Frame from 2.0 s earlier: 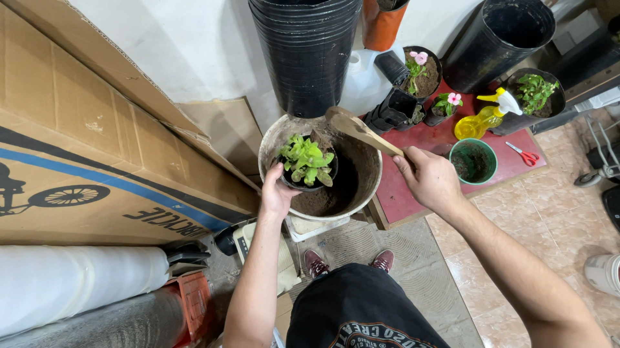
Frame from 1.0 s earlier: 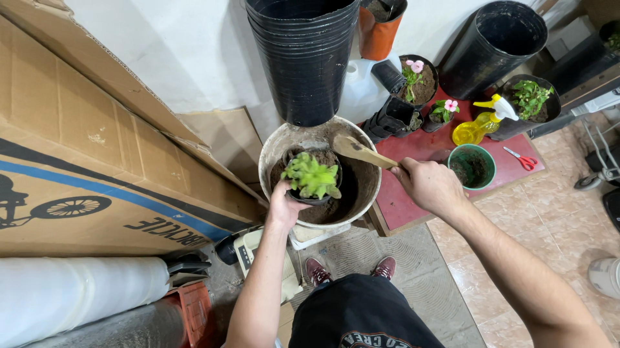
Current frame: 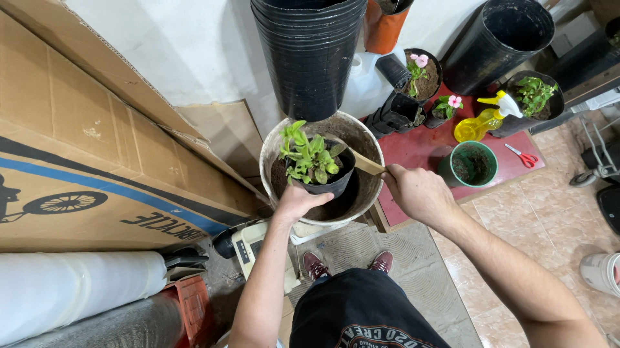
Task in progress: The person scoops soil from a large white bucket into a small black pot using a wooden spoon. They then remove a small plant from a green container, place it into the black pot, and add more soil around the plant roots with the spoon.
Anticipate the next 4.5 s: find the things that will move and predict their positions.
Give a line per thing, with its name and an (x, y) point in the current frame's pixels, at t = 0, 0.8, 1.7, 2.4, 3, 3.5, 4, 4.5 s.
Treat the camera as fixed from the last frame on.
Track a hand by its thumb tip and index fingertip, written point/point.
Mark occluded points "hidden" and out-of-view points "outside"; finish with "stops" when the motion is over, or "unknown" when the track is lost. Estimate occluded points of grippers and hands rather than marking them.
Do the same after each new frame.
small black pot with leafy green plant: (321, 168) (302, 168) (289, 163) (305, 165) (307, 164) (308, 164) (309, 167) (293, 166)
wooden spoon: (374, 167) (353, 170) (371, 180) (390, 151) (382, 151) (380, 164) (379, 169) (341, 167)
left hand: (328, 202)/(318, 175) (319, 189)/(292, 164) (311, 177)/(289, 163) (328, 187)/(304, 162) (331, 185)/(306, 158) (326, 192)/(304, 167) (325, 198)/(308, 173) (314, 184)/(299, 171)
right hand: (386, 175)/(390, 176) (338, 179)/(348, 177) (375, 182)/(396, 184) (395, 154)/(412, 173) (391, 168)/(393, 154) (395, 183)/(393, 168) (394, 179)/(395, 170) (348, 158)/(351, 162)

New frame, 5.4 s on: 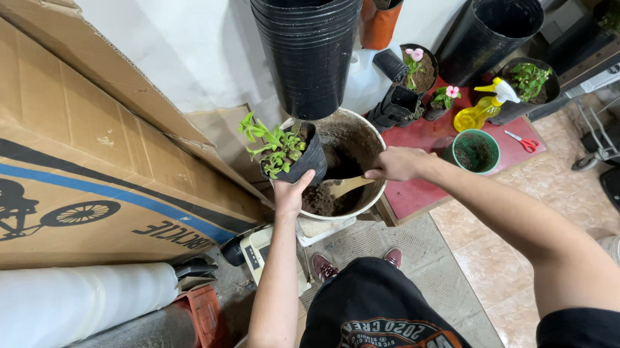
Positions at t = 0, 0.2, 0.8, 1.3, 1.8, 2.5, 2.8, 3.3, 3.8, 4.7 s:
small black pot with leafy green plant: (295, 157) (297, 156) (299, 158) (302, 162) (304, 158) (303, 158) (300, 158) (301, 161) (302, 162) (323, 173)
wooden spoon: (360, 181) (378, 179) (350, 163) (351, 173) (357, 188) (387, 159) (375, 156) (367, 160) (375, 173) (356, 150)
left hand: (315, 170)/(297, 155) (316, 171)/(294, 152) (319, 173)/(296, 154) (326, 176)/(298, 158) (323, 175)/(295, 151) (323, 176)/(295, 154) (322, 175)/(293, 154) (323, 176)/(294, 155) (322, 177)/(292, 155) (332, 206)/(319, 173)
right hand: (364, 178)/(381, 181) (385, 174)/(400, 181) (352, 162)/(353, 165) (345, 179)/(352, 182) (360, 188)/(374, 190) (397, 165)/(392, 164) (388, 171)/(383, 154) (386, 190)/(378, 162) (394, 199)/(385, 177) (352, 166)/(349, 156)

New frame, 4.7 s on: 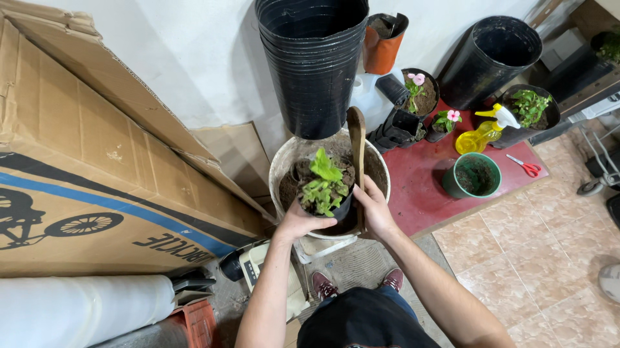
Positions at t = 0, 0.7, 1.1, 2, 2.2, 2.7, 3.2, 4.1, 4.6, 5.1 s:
small black pot with leafy green plant: (325, 190) (319, 187) (314, 187) (299, 184) (299, 186) (296, 182) (290, 176) (315, 183) (313, 182) (307, 179)
wooden spoon: (359, 169) (371, 158) (380, 178) (347, 183) (344, 183) (341, 205) (365, 202) (388, 183) stops
left hand: (334, 224)/(322, 191) (333, 217)/(313, 187) (329, 215)/(301, 187) (319, 201)/(292, 181) (319, 199)/(290, 178) (317, 198)/(287, 178) (313, 193)/(277, 175) (330, 209)/(297, 179) (331, 204)/(299, 176) (325, 200)/(294, 171)
right hand: (355, 185)/(352, 175) (374, 165)/(360, 166) (400, 190)/(390, 174) (357, 176)/(360, 182) (343, 170)/(348, 173) (349, 200)/(356, 207) (373, 199)/(389, 207) (393, 191)/(393, 189) (400, 200)/(397, 185) (407, 190)/(400, 178)

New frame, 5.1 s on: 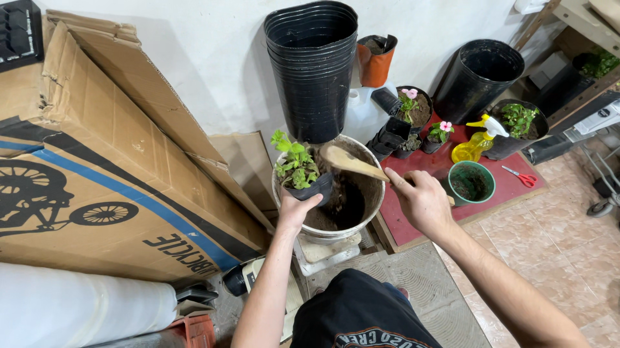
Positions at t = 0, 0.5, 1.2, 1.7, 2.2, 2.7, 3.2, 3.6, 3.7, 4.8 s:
small black pot with leafy green plant: (305, 178) (313, 180) (319, 183) (319, 186) (319, 188) (319, 179) (320, 178) (303, 179) (303, 178) (310, 174)
wooden spoon: (378, 174) (381, 171) (365, 181) (348, 165) (343, 164) (350, 161) (347, 158) (354, 186) (348, 190) (380, 184)
left hand: (322, 197)/(294, 171) (319, 205)/(295, 179) (324, 207)/(312, 184) (329, 218)/(318, 191) (327, 217)/(315, 190) (324, 207)/(310, 179) (328, 208)/(311, 177) (310, 200)/(283, 170) (310, 200)/(282, 170) (324, 198)/(302, 177)
right hand: (395, 183)/(389, 172) (397, 182)/(388, 171) (365, 194)/(366, 186) (346, 172)/(339, 179) (339, 172)/(336, 169) (344, 164)/(343, 168) (342, 166)/(340, 163) (364, 187)/(366, 189) (360, 191)/(362, 194) (394, 193)/(389, 202)

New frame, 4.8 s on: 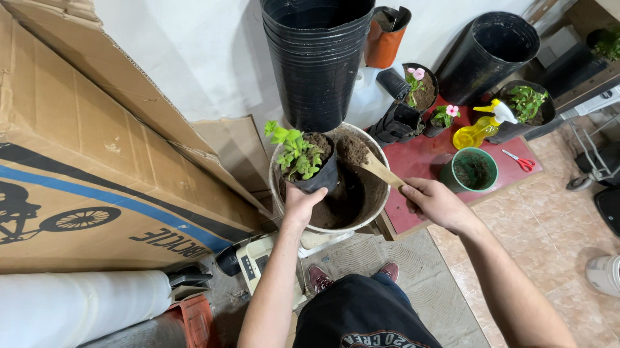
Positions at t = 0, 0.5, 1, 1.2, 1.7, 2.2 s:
small black pot with leafy green plant: (311, 163) (318, 171) (315, 170) (313, 168) (306, 165) (324, 172)
wooden spoon: (389, 178) (386, 182) (381, 176) (377, 177) (380, 187) hidden
left hand: (328, 190)/(302, 166) (337, 206)/(319, 176) (344, 188)/(309, 166) (341, 188)/(306, 166) (330, 188)/(299, 166) (331, 202)/(312, 172)
right hand: (405, 189)/(399, 197) (395, 191)/(384, 189) (390, 190)/(384, 172) (387, 199)/(383, 176) (394, 197)/(388, 186) (329, 211)/(330, 152)

